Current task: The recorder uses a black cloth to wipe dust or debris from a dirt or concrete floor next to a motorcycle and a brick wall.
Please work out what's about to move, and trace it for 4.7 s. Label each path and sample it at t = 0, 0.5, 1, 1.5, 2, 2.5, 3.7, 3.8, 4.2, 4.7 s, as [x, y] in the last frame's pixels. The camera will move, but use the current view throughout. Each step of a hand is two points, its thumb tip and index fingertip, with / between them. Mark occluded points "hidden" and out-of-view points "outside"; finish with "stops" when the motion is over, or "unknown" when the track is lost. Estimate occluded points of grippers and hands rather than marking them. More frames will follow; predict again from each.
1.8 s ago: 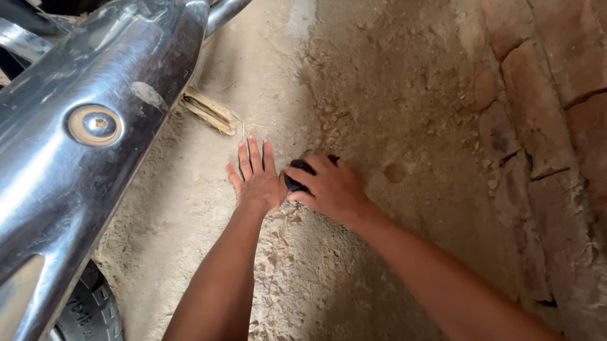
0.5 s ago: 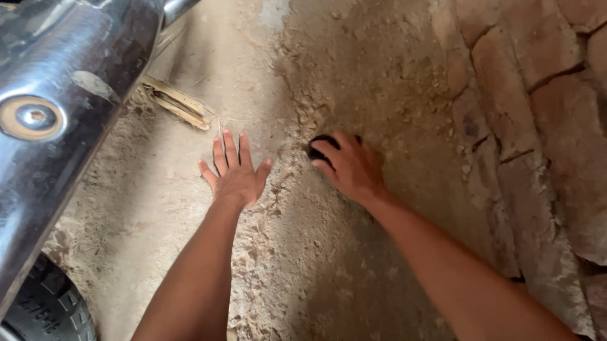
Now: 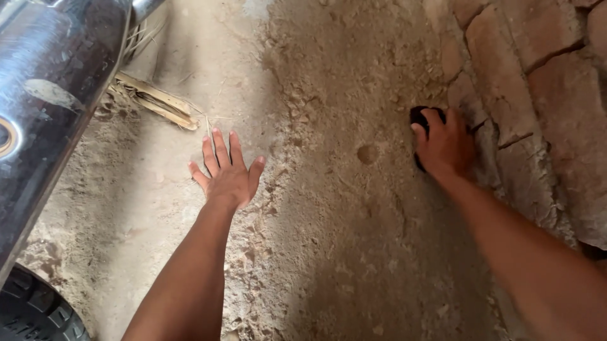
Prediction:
black cloth: [427, 128] [353, 137] [360, 141] [421, 141] [396, 142] [370, 154] [427, 165] [420, 161] [425, 162] [361, 193]
left hand: [262, 158]/[231, 133] [262, 161]/[231, 134] [301, 161]/[274, 130] [316, 164]/[303, 136] [316, 165]/[303, 137] [314, 165]/[301, 136] [308, 164]/[294, 137] [307, 161]/[294, 134] [309, 169]/[295, 143] [314, 201]/[295, 170]
right hand: [416, 127]/[426, 113] [342, 151]/[344, 136] [354, 151]/[352, 142] [408, 141]/[419, 129] [391, 155]/[394, 139] [362, 163]/[365, 148] [411, 191]/[410, 152] [406, 191]/[405, 159] [410, 176]/[409, 148] [361, 216]/[353, 196]

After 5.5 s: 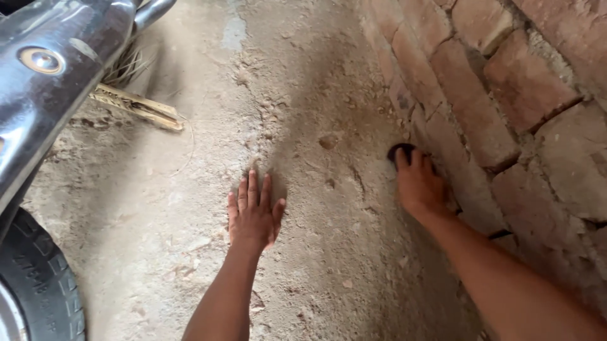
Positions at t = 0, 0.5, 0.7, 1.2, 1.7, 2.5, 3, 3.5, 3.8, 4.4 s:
black cloth: [406, 157] [351, 171] [398, 178] [359, 180] [323, 192] [340, 186] [340, 189] [405, 185] [305, 190] [336, 159]
left hand: [281, 199]/[266, 174] [282, 201]/[267, 176] [284, 201]/[268, 176] [283, 203]/[268, 177] [283, 209]/[266, 181] [285, 215]/[264, 186] [284, 216]/[265, 187] [284, 218]/[266, 188] [287, 216]/[266, 187] [289, 215]/[268, 183]
right hand: [398, 176]/[397, 149] [368, 200]/[360, 178] [393, 204]/[398, 168] [367, 200]/[361, 182] [323, 229]/[311, 187] [331, 210]/[338, 195] [336, 218]/[339, 195] [407, 213]/[406, 188] [319, 220]/[304, 200] [331, 194]/[328, 166]

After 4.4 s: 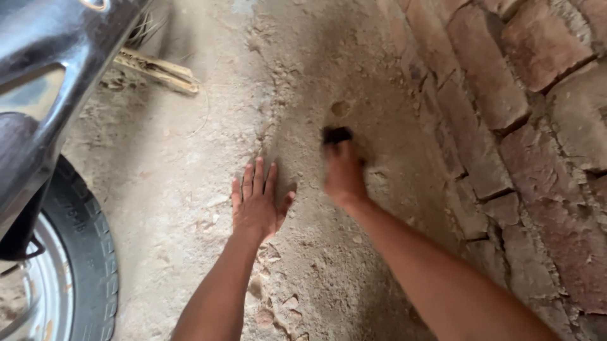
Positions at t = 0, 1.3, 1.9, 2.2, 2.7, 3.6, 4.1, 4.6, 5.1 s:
black cloth: [338, 139] [221, 165] [188, 159] [252, 172] [193, 184] [195, 196] [248, 128] [164, 156] [197, 119]
left hand: [292, 192]/[271, 160] [231, 164]/[220, 164] [204, 176]/[209, 158] [268, 197]/[273, 170] [208, 190]/[190, 170] [215, 217]/[211, 194] [259, 152]/[267, 137] [195, 155]/[184, 147] [212, 122]/[207, 130]
right hand: [332, 174]/[329, 147] [325, 230]/[330, 152] stops

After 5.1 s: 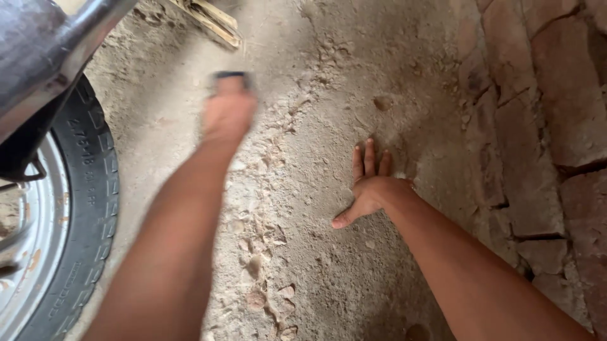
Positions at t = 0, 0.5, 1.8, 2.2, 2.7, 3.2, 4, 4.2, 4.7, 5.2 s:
black cloth: [230, 81] [277, 163] [209, 168] [286, 182] [230, 168] [218, 144] [254, 145] [205, 141] [298, 171] [217, 189]
left hand: [245, 89]/[237, 96] [300, 179]/[301, 167] [226, 194]/[221, 165] [294, 209]/[306, 189] [260, 173]/[258, 162] [206, 177]/[231, 149] [231, 177]/[265, 159] [209, 170]/[221, 143] [280, 204]/[313, 190] [233, 213]/[246, 183]

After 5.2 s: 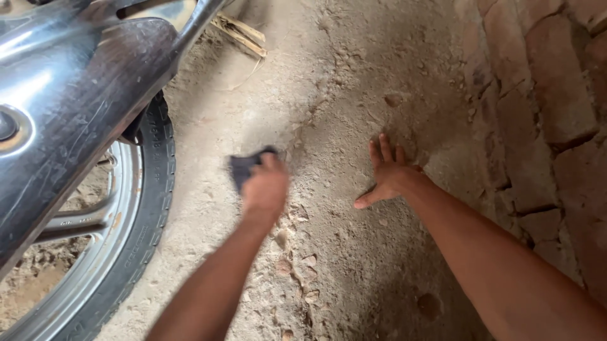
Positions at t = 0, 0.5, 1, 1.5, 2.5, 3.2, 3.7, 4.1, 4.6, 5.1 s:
black cloth: [251, 168] [224, 159] [298, 188] [345, 174] [350, 171] [332, 168] [298, 205] [356, 197] [307, 202] [305, 208]
left hand: [265, 188]/[275, 163] [236, 186]/[249, 171] [303, 216]/[331, 191] [353, 151]/[351, 146] [322, 214]/[287, 171] [299, 233]/[273, 186] [293, 236]/[272, 198] [285, 242]/[273, 203] [283, 246]/[273, 210] [265, 246]/[272, 215]
right hand: [358, 209]/[373, 143] [355, 209]/[373, 143] [355, 209]/[373, 145] [360, 164]/[377, 149] [333, 190]/[336, 162] [310, 191]/[321, 168] [299, 228]/[306, 209] [347, 221]/[358, 193] [310, 228]/[311, 199] [282, 246]/[304, 202]

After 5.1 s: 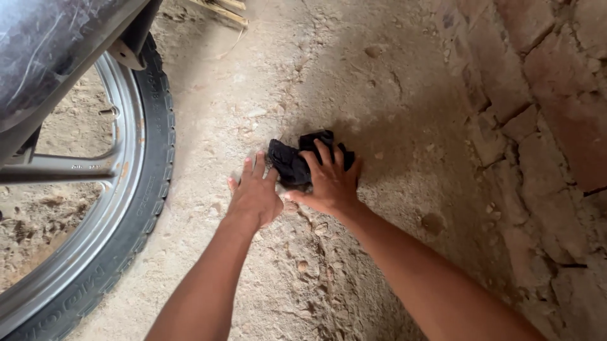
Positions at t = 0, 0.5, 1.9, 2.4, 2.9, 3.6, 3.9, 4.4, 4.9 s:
black cloth: [305, 159] [307, 160] [394, 145] [364, 163] [342, 161] [345, 176] [458, 165] [443, 173] [369, 190]
left hand: [272, 198]/[274, 170] [262, 201]/[273, 168] [271, 187]/[271, 161] [272, 189]/[270, 162] [276, 188]/[269, 161] stops
right hand: [289, 200]/[303, 154] [284, 194]/[304, 154] [392, 152]/[400, 141] [370, 169]/[362, 155] [363, 176]/[350, 166] [349, 186]/[333, 171] [445, 187]/[453, 165] [444, 195]/[437, 177] [363, 207]/[360, 193]

